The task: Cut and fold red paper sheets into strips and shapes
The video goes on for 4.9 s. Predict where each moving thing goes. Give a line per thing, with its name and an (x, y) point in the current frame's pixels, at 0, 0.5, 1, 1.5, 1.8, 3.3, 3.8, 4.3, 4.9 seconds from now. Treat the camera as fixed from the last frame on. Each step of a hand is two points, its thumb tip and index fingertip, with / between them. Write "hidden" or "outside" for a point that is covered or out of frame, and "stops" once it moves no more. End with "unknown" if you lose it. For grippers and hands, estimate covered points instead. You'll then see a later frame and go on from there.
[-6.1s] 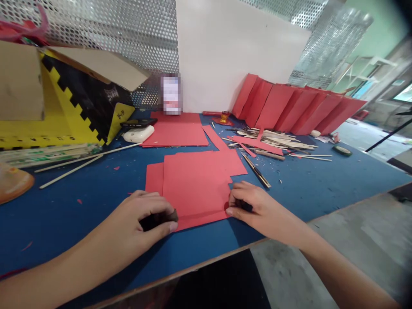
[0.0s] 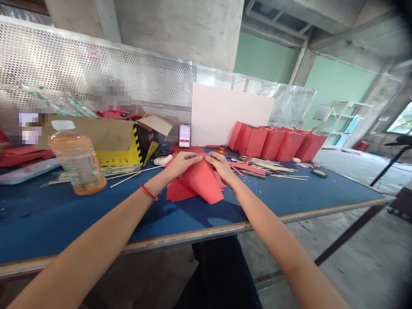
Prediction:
red paper sheet with a creased edge: (203, 179) (205, 180) (203, 183) (197, 180) (196, 181) (200, 163) (201, 165) (201, 166) (200, 168)
left hand: (205, 159)/(198, 164) (204, 159)/(191, 164) (202, 155)/(193, 162) (197, 154)/(189, 161) (199, 156)/(189, 163) (197, 151)/(194, 154) unknown
right hand: (205, 157)/(210, 163) (205, 156)/(210, 163) (209, 153)/(213, 160) (206, 156)/(210, 162) (204, 162)/(206, 165) (231, 145)/(225, 149) (234, 149)/(232, 148) (211, 152)/(207, 156) (206, 157)/(209, 162)

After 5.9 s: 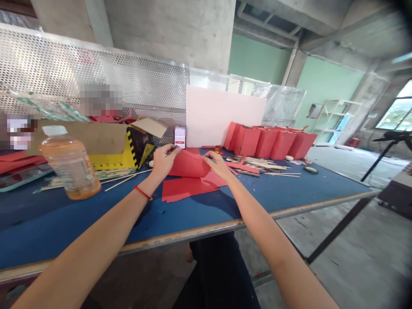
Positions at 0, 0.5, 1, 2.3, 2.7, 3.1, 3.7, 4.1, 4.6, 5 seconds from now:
red paper sheet with a creased edge: (189, 164) (193, 162) (194, 163) (192, 162) (180, 155) (195, 169) (194, 177) (186, 160) (185, 180) (184, 183)
left hand: (180, 149)/(179, 152) (187, 151)/(180, 141) (195, 159)/(198, 158) (193, 156)/(194, 157) (168, 140)/(168, 139) (193, 156)/(193, 156) (191, 158)/(190, 146) (200, 176)/(207, 157) (196, 158)/(198, 162) (197, 157)/(196, 161)
right hand: (204, 157)/(205, 160) (206, 158)/(208, 160) (200, 158)/(201, 161) (199, 158)/(199, 161) (209, 155)/(210, 158) (203, 154)/(200, 158) (195, 165)/(202, 165) (199, 155)/(202, 156) (203, 154)/(204, 159) (199, 158)/(201, 161)

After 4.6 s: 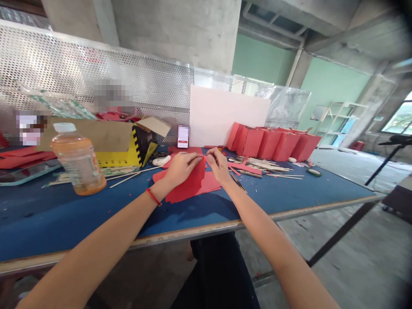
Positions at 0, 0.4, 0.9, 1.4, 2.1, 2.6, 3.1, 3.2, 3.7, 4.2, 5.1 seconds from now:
red paper sheet with a creased edge: (189, 179) (187, 182) (184, 182) (177, 180) (179, 187) (183, 186) (181, 191) (179, 190) (177, 187) stops
left hand: (200, 158)/(201, 161) (201, 157)/(200, 160) (201, 158)/(200, 160) (172, 169)/(173, 165) (200, 164)/(197, 168) (201, 159)/(198, 163) (196, 159)/(192, 168) (195, 159)/(192, 167) (194, 158)/(190, 163) stops
right hand: (207, 154)/(207, 158) (203, 157)/(205, 161) (205, 153)/(208, 160) (205, 159)/(210, 165) (198, 164)/(200, 169) (201, 159)/(203, 163) (201, 161)/(205, 166) (201, 161)/(205, 166) (200, 160)/(203, 166) (200, 159)/(203, 165) (199, 164)/(201, 168)

